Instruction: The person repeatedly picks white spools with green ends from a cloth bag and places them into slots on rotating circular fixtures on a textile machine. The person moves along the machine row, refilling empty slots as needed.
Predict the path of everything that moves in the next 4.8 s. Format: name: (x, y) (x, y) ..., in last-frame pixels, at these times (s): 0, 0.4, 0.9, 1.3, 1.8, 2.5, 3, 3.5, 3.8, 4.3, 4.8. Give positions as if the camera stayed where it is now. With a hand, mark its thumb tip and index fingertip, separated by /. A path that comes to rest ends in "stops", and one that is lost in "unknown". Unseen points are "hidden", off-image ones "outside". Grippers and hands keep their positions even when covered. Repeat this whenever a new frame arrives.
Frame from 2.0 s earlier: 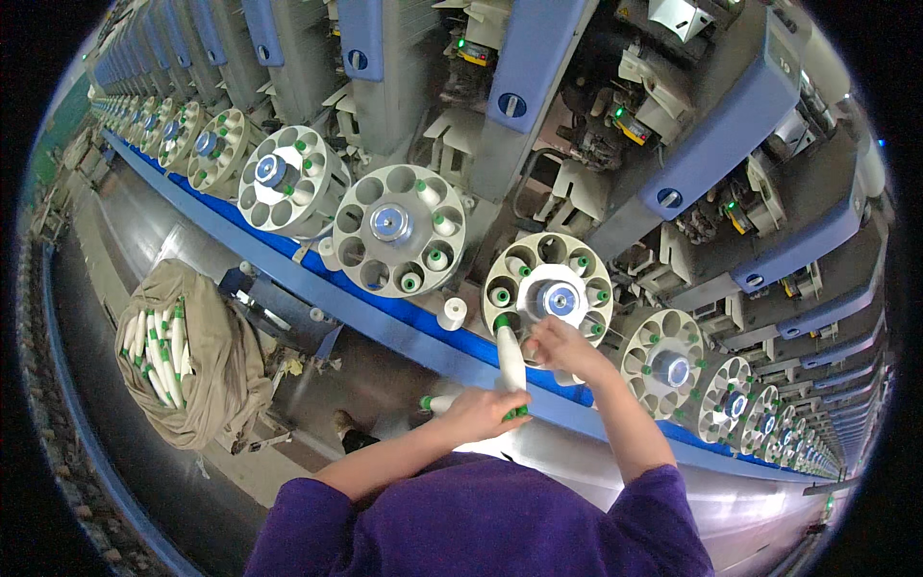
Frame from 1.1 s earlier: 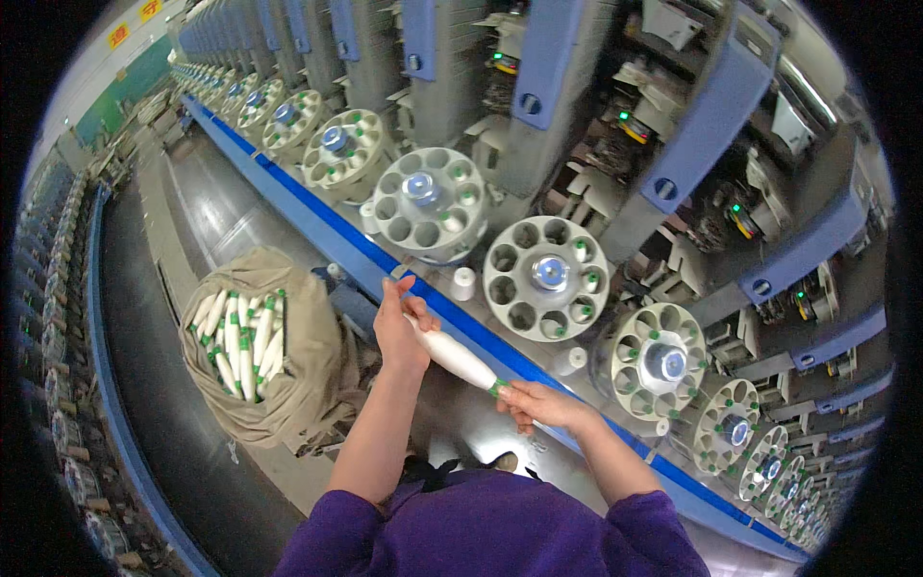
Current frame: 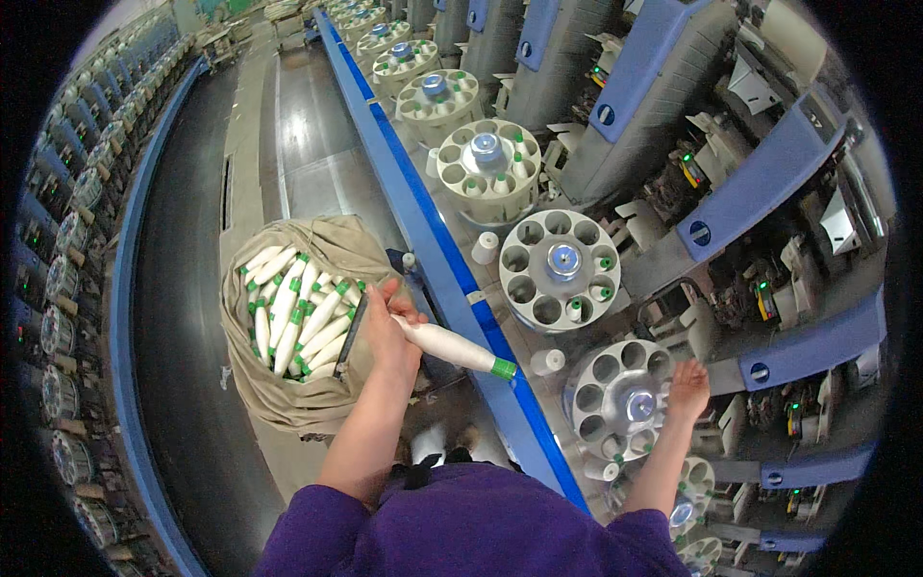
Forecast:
white yarn spool with green ends: (451, 348) (473, 329) (495, 314) (553, 306) (553, 306) (553, 306) (553, 306) (553, 306) (553, 306) hidden hidden
bunch of white spools with green ends: hidden hidden hidden hidden hidden (294, 333) (285, 329) (280, 346) (431, 445) (665, 383) (656, 372)
left hand: (367, 289)/(395, 286) (387, 281)/(411, 276) (414, 271)/(439, 275) (526, 314)/(520, 312) (312, 412)/(307, 417) (290, 366)/(280, 355) (288, 361)/(293, 354) (284, 311)/(298, 298) (433, 383)/(446, 395) (683, 305)/(691, 295) (660, 310)/(659, 281)
right hand: (708, 368)/(703, 361) (662, 324)/(659, 333) (624, 322)/(615, 326) (686, 207)/(674, 226) (561, 249)/(575, 246) (339, 344)/(337, 321) (333, 347)/(338, 331) (379, 341)/(380, 324) (466, 451)/(438, 457) (685, 451)/(642, 452) (698, 401)/(675, 386)

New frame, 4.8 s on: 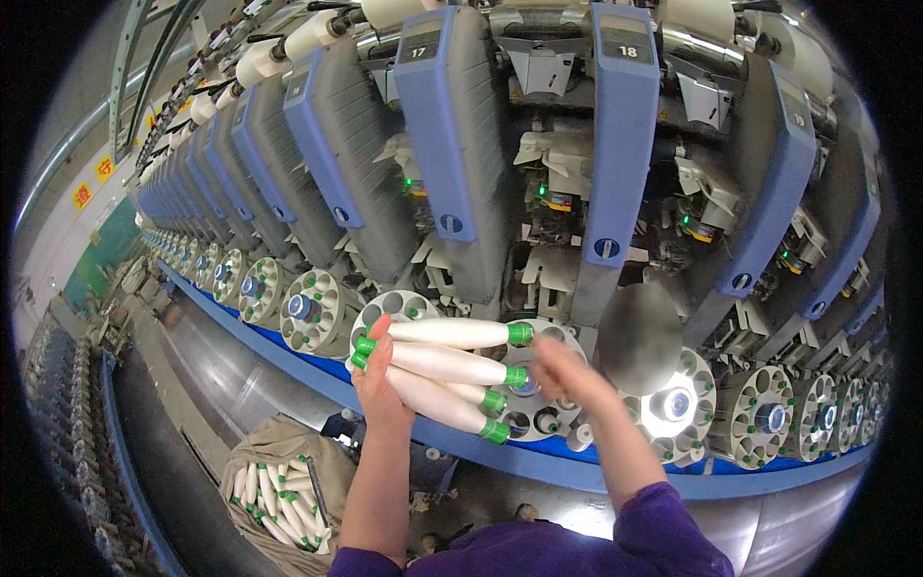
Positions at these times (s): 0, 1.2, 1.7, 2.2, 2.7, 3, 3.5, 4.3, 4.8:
bunch of white spools with green ends: (444, 372) (377, 399) (392, 408) (384, 404) (426, 389) (443, 381) (481, 406) (415, 428) (437, 426)
left hand: (383, 342)/(388, 318) (325, 391)/(328, 369) (345, 398)/(341, 375) (334, 394)/(334, 372) (372, 373)/(373, 359) (398, 360)/(394, 350) (474, 389)/(461, 353) (357, 400)/(353, 386) (377, 395)/(382, 383)
right hand: (539, 344)/(524, 347) (531, 386)/(522, 390) (462, 433)/(462, 432) (706, 318)/(695, 312) (651, 320)/(641, 311) (554, 377)/(551, 386) (553, 364)/(546, 374) (519, 408)/(509, 390) (529, 447)/(507, 435)

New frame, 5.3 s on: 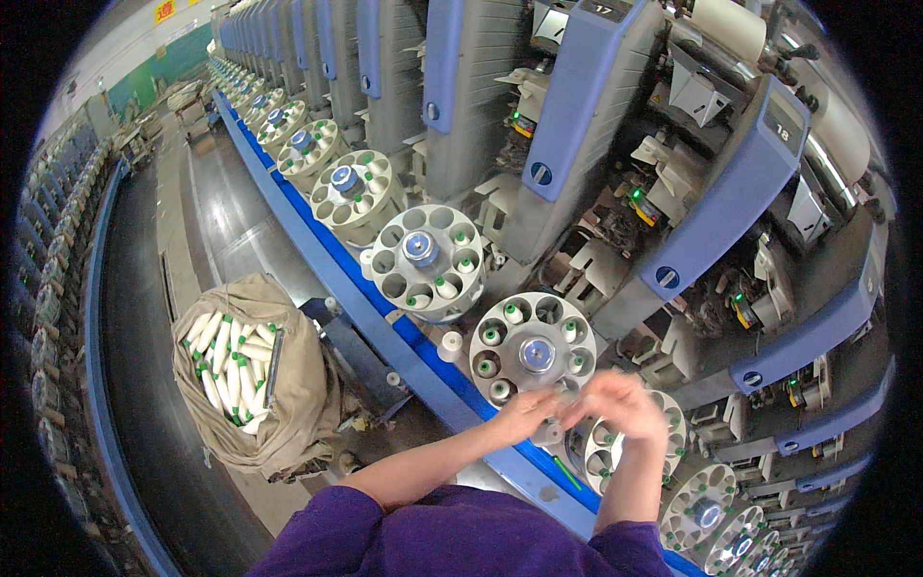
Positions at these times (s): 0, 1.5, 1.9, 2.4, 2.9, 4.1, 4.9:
bunch of white spools with green ends: hidden (239, 400) (186, 396) (221, 350) (263, 397) (216, 383) (202, 303)
left hand: (557, 400)/(564, 401) (256, 411)/(249, 411) (164, 392)/(172, 391) (228, 334)/(225, 326) (261, 385)/(263, 378) (194, 337)/(207, 346) (194, 271)/(204, 259)
right hand: (589, 398)/(583, 406) (257, 351)/(257, 346) (246, 329)/(241, 319) (246, 374)/(252, 364) (302, 352)/(313, 344) (231, 353)/(239, 388) (201, 252)/(205, 249)

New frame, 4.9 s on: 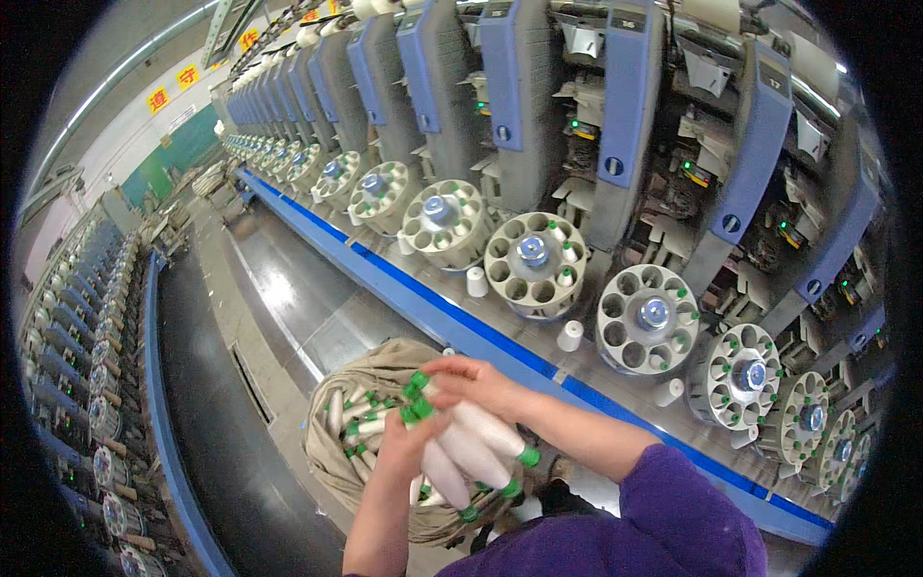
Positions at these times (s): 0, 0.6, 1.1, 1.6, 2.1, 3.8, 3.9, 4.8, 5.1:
bunch of white spools with green ends: (464, 450) (566, 301) (552, 287) (522, 283) (523, 289) (546, 293) (546, 294) (592, 302) (613, 302)
left hand: (443, 415)/(443, 393) (536, 260)/(537, 248) (520, 247)/(520, 237) (478, 240)/(481, 233) (474, 253)/(476, 246) (508, 258)/(505, 248) (511, 261)/(508, 250) (581, 262)/(573, 254) (619, 283)/(611, 265)
right hand: (435, 385)/(423, 376) (686, 289)/(673, 292) (752, 300)/(747, 307) (709, 312)/(710, 327) (569, 311)/(572, 296) (629, 326)/(623, 347) (628, 325)/(622, 345) (675, 331)/(666, 342) (669, 320)/(660, 331)

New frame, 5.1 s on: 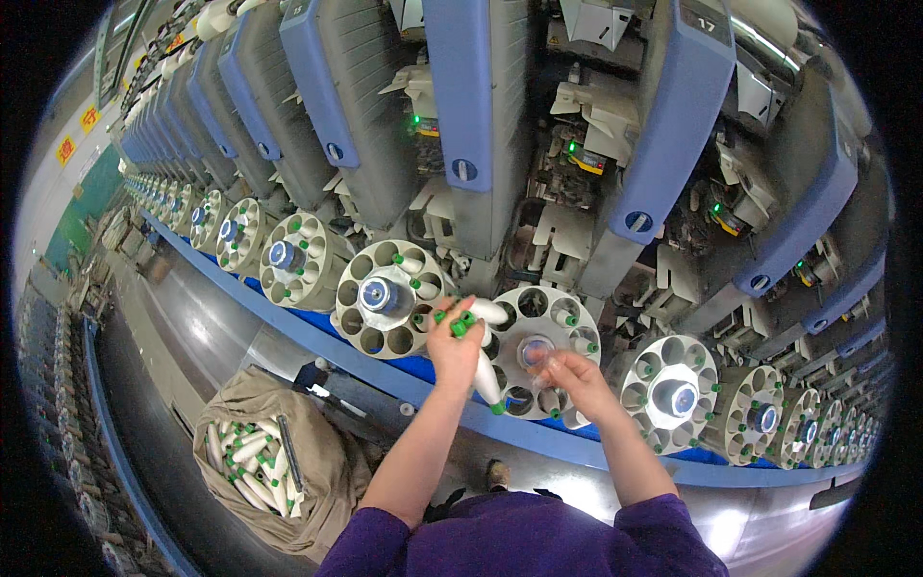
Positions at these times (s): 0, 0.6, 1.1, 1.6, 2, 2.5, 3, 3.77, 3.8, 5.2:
beige cloth bag of spools: (277, 462) (277, 462) (277, 462) (277, 462) (277, 462) (274, 459) (277, 458) (257, 442) (259, 444) (213, 391)
bunch of white spools with green ends: (479, 346) (486, 365) (486, 365) hidden hidden hidden hidden hidden hidden hidden
bunch of white spools with green ends: hidden hidden hidden (268, 473) (261, 479) (266, 459) (266, 462) (204, 457) (205, 463) (318, 323)
left hand: (482, 324)/(470, 303) (530, 343)/(534, 376) (471, 397)/(462, 378) (288, 469)/(277, 469) (244, 488)/(245, 486) (284, 448)/(285, 446) (292, 460)/(292, 458) (182, 447)/(188, 437) (181, 451)/(187, 441) (276, 271)/(290, 271)
right hand: (551, 369)/(541, 381) (540, 341)/(527, 350) (572, 334)/(573, 330) (412, 367)/(410, 356) (311, 452)/(317, 442) (342, 468)/(352, 459) (333, 487)/(356, 487) (325, 428)/(339, 417) (328, 433)/(340, 422) (374, 332)/(360, 335)

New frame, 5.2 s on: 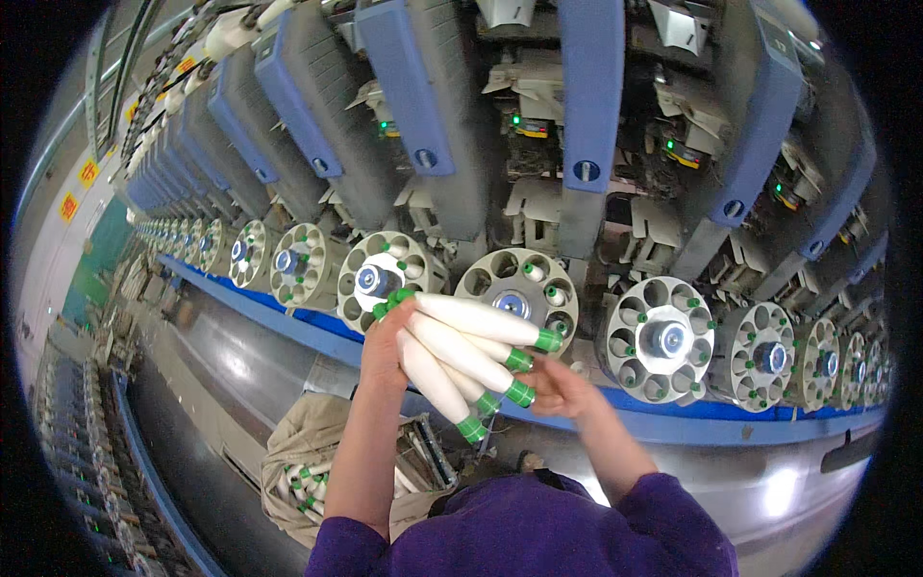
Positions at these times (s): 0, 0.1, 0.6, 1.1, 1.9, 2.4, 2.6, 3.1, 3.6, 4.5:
bunch of white spools with green ends: (464, 353) (461, 352) (422, 351) (402, 363) (475, 373) (417, 370) (351, 345) (322, 359) (336, 346) (464, 278)
left hand: (406, 303)/(415, 301) (401, 299)/(410, 296) (372, 312)/(376, 303) (355, 323)/(361, 317) (490, 358)/(486, 345) (406, 337)/(414, 312) (317, 322)/(320, 290) (287, 346)/(286, 317) (298, 334)/(296, 306) (468, 276)/(459, 253)
right hand: (535, 352)/(509, 358) (525, 359)/(518, 386) (652, 350)/(632, 353) (722, 386)/(717, 375) (583, 401)/(571, 407) (463, 335)/(455, 330) (452, 375)/(460, 399) (452, 390)/(446, 403) (491, 363)/(481, 366) (574, 274)/(569, 290)

